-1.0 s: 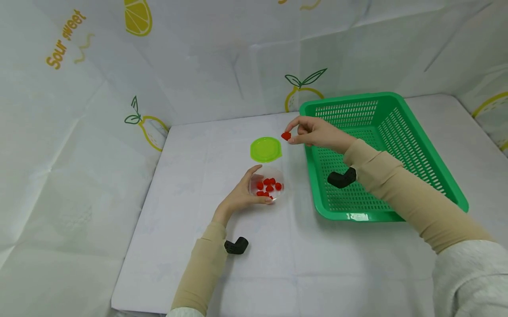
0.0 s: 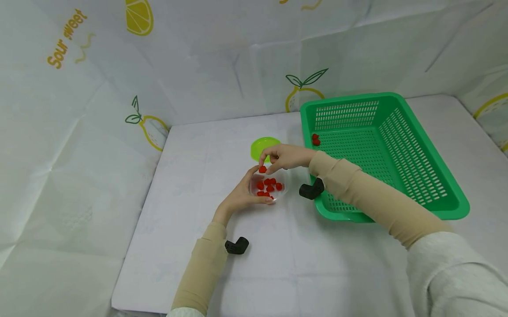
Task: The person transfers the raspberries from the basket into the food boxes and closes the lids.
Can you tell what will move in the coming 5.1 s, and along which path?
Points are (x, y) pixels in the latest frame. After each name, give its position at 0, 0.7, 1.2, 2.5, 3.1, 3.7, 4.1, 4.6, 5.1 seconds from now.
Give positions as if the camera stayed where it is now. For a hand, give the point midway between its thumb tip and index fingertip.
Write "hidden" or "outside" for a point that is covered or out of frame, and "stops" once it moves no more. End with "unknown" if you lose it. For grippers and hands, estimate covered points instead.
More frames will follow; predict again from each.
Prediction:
red raspberry: (263, 170) (262, 180) stops
red raspberry: (317, 143) (317, 143) (317, 143) (317, 143) (317, 143) (316, 143) (316, 142) (317, 140) (316, 131)
right hand: (269, 170) (268, 179) (268, 179) (320, 124) (328, 139) (326, 144) (325, 143) (325, 142) (324, 133)

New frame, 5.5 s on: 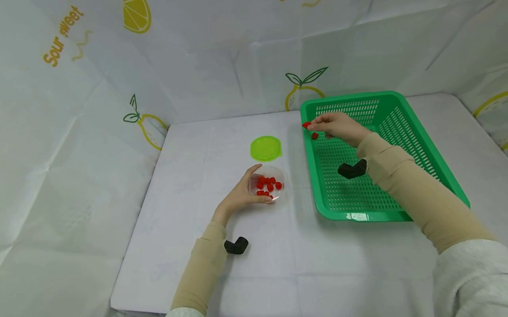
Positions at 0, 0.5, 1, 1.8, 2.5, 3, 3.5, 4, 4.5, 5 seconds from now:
red raspberry: (306, 125) (279, 140) (260, 155) (259, 178) (261, 182) stops
right hand: (316, 129) (290, 143) (270, 157) (269, 177) (271, 181) (267, 173) (287, 133) (321, 111) (323, 126) (324, 131)

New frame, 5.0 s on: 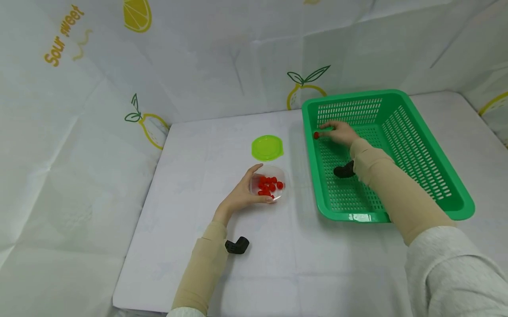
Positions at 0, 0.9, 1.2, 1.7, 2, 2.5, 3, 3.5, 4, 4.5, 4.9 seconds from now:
red raspberry: (316, 135) (318, 137) (319, 136) (318, 130) (311, 130) (278, 156) (267, 182) (273, 186) stops
left hand: (274, 182) (272, 182) (273, 182) (274, 182) (274, 182) (274, 182) (275, 182) (275, 182) (270, 180) (255, 157) (248, 145)
right hand: (326, 131) (324, 140) (325, 139) (325, 132) (319, 131) (287, 157) (273, 182) (281, 190) (277, 180) (276, 143) (277, 128)

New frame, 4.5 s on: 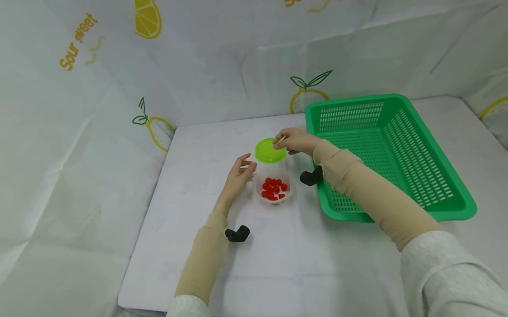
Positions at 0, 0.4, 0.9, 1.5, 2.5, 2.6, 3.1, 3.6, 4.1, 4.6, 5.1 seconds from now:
round lime-green lid: (271, 151) (271, 151) (271, 151) (270, 152) (265, 147) (265, 147) (263, 145) (264, 152) (270, 171) (272, 181) (273, 183)
left hand: (259, 158) (252, 148) (255, 149) (257, 151) (250, 146) (251, 144) (251, 144) (255, 161) (257, 174) (262, 184) (262, 177)
right hand: (279, 145) (281, 130) (285, 137) (286, 140) (283, 134) (284, 134) (283, 136) (287, 148) (295, 175) (295, 188) (294, 178)

